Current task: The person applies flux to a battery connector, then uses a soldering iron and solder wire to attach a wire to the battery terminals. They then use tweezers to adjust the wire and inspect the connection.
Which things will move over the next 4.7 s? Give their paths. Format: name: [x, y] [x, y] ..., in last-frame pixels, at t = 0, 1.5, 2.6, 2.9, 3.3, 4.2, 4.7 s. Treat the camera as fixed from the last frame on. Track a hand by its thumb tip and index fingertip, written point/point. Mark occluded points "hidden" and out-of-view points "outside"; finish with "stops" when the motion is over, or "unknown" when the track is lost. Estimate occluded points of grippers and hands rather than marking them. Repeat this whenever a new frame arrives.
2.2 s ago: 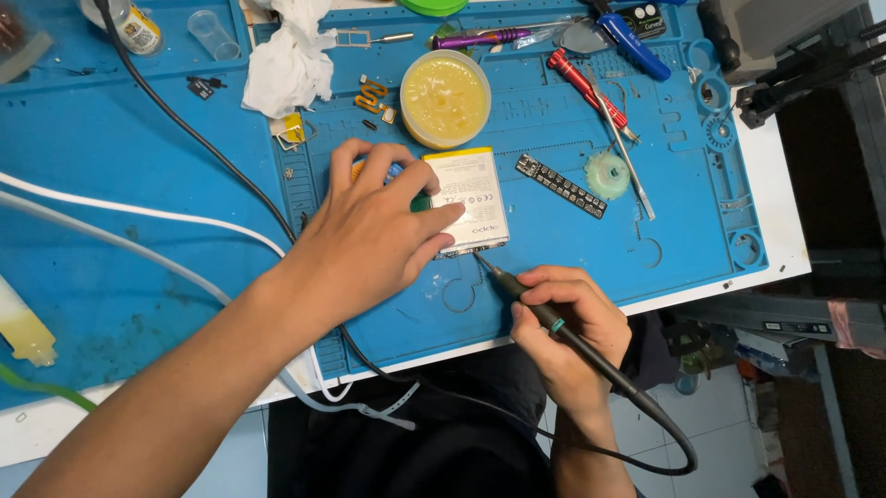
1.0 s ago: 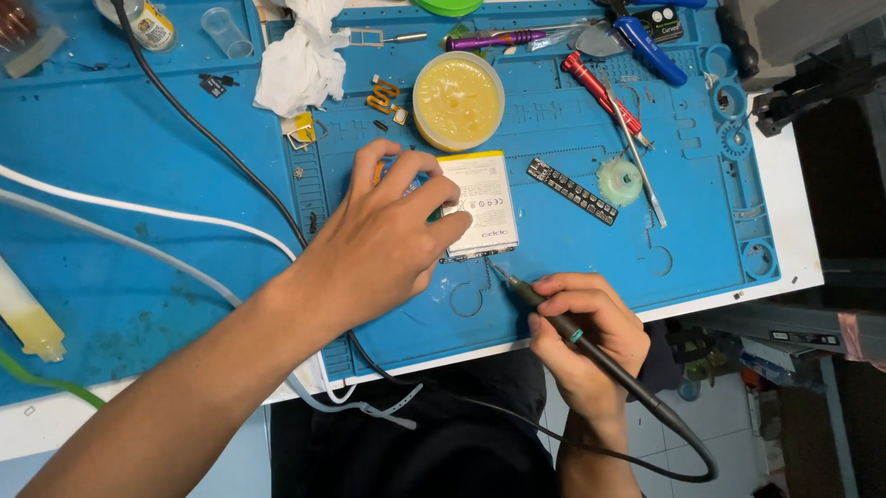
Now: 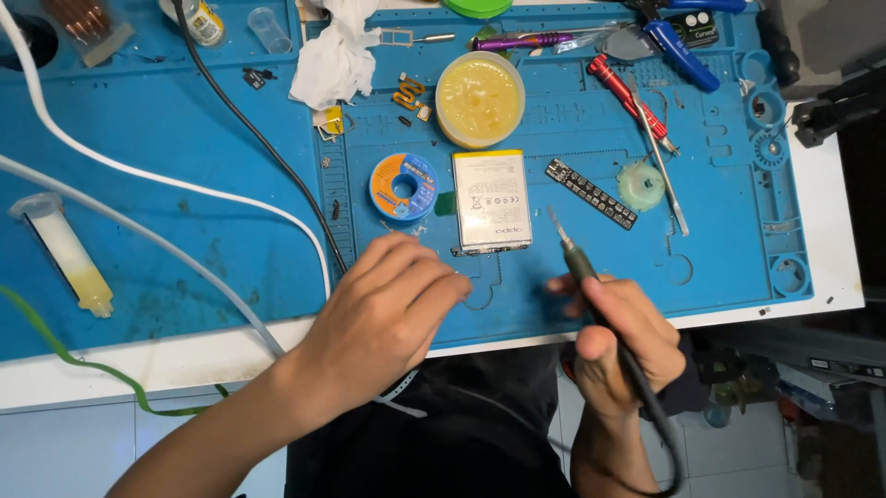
black soldering iron: [604, 310] [562, 287] [604, 325] [590, 317] [584, 316] stops
left hand: [451, 286]/[463, 291] [498, 286]/[505, 279] [470, 273]/[465, 286] [470, 269]/[465, 279] [470, 263]/[465, 276] stops
right hand: [581, 344]/[585, 285] [513, 295]/[534, 273] [558, 304]/[576, 288] [543, 301]/[558, 294] [540, 301]/[548, 293] stops

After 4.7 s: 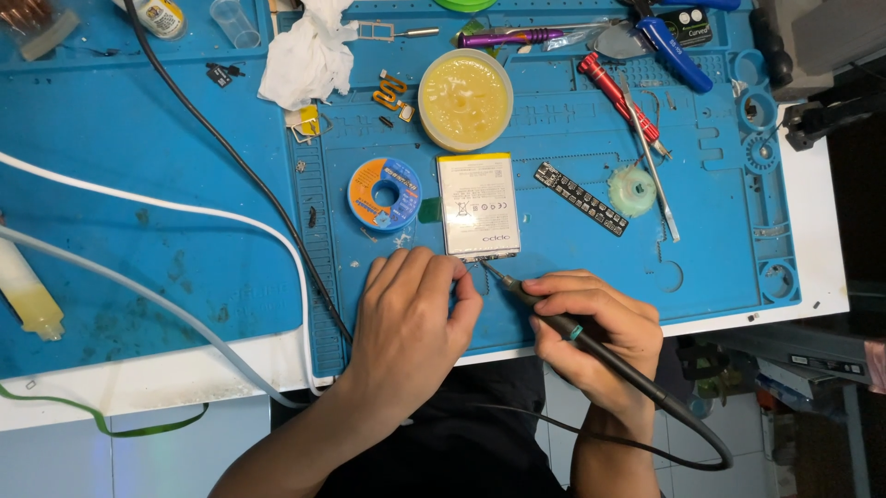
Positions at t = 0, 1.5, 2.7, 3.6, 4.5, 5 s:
left hand: [461, 271]/[456, 287] [467, 265]/[460, 280] [458, 277]/[457, 280] [458, 278]/[464, 275] [463, 273]/[467, 270] [455, 281]/[466, 262]

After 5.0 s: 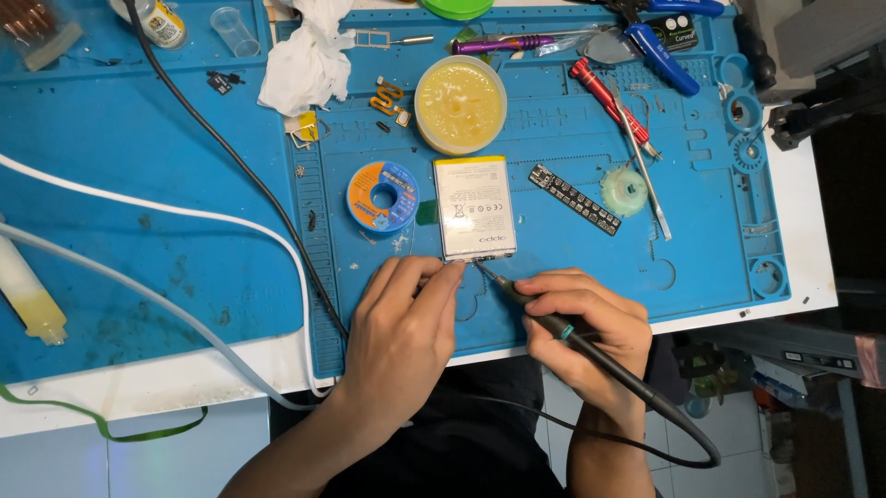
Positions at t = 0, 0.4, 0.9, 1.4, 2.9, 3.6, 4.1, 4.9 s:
left hand: [452, 280]/[463, 262] [432, 285]/[466, 252] [451, 278]/[452, 235] [454, 279]/[447, 229] [459, 276]/[452, 226] [457, 278]/[450, 229] [462, 274]/[455, 225] [465, 267]/[461, 219]

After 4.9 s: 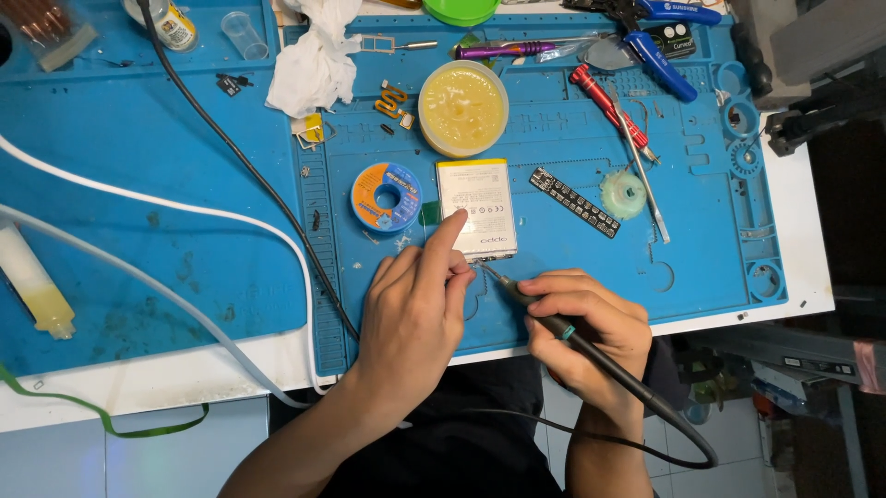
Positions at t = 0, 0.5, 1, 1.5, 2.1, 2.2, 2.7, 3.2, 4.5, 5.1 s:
left hand: [466, 267]/[463, 219] [465, 271]/[455, 220] [450, 278]/[443, 226] [449, 276]/[444, 226] [449, 277]/[444, 228] [450, 277]/[445, 227] [449, 277]/[444, 228] [450, 278]/[445, 229] [447, 277]/[450, 228] [454, 272]/[456, 228]
right hand: [526, 313]/[529, 309] [527, 310]/[530, 314] [527, 317]/[527, 318] [523, 323]/[523, 325] [525, 325]/[522, 329] [524, 326]/[522, 328] [524, 326]/[523, 330] [523, 324]/[523, 334] [542, 312]/[553, 318] [534, 316]/[546, 318]

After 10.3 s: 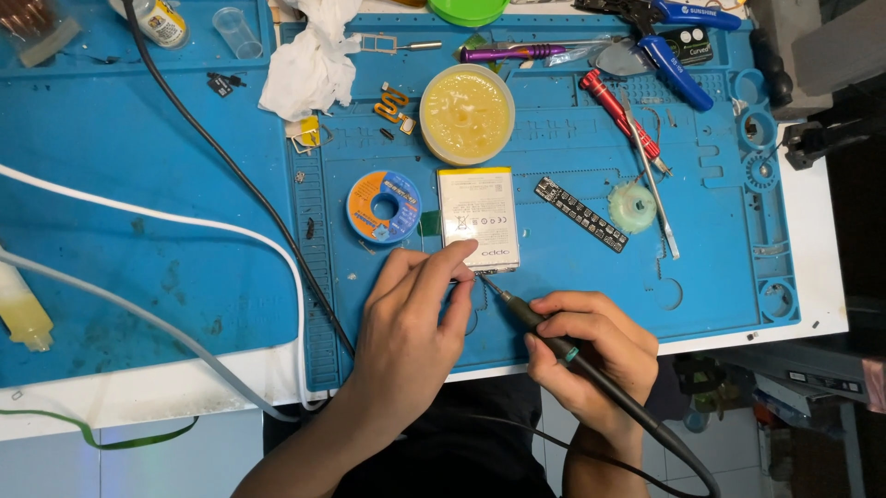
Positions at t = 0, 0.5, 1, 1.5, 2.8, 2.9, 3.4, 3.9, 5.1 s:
black soldering iron: [569, 354] [568, 356] [569, 358] [569, 358] [590, 348] [594, 347] [551, 318] [540, 234] outside
blue and orange solder wire spool: [383, 206] [383, 206] [383, 206] [383, 206] [383, 206] [383, 206] [383, 206] [371, 204] [186, 75]
left hand: [466, 276]/[474, 246] [465, 277]/[470, 243] [463, 277]/[470, 243] [461, 277]/[469, 243] [395, 282]/[400, 253] [384, 253]/[378, 217] [436, 268]/[396, 178] [398, 239]/[403, 168] [146, 33]/[212, 9]
right hand: [528, 332]/[541, 330] [525, 333]/[537, 334] [528, 335]/[539, 336] [528, 334]/[538, 336] [560, 309]/[582, 312] [564, 309]/[599, 313] [524, 311]/[546, 288] [474, 257]/[526, 232] outside

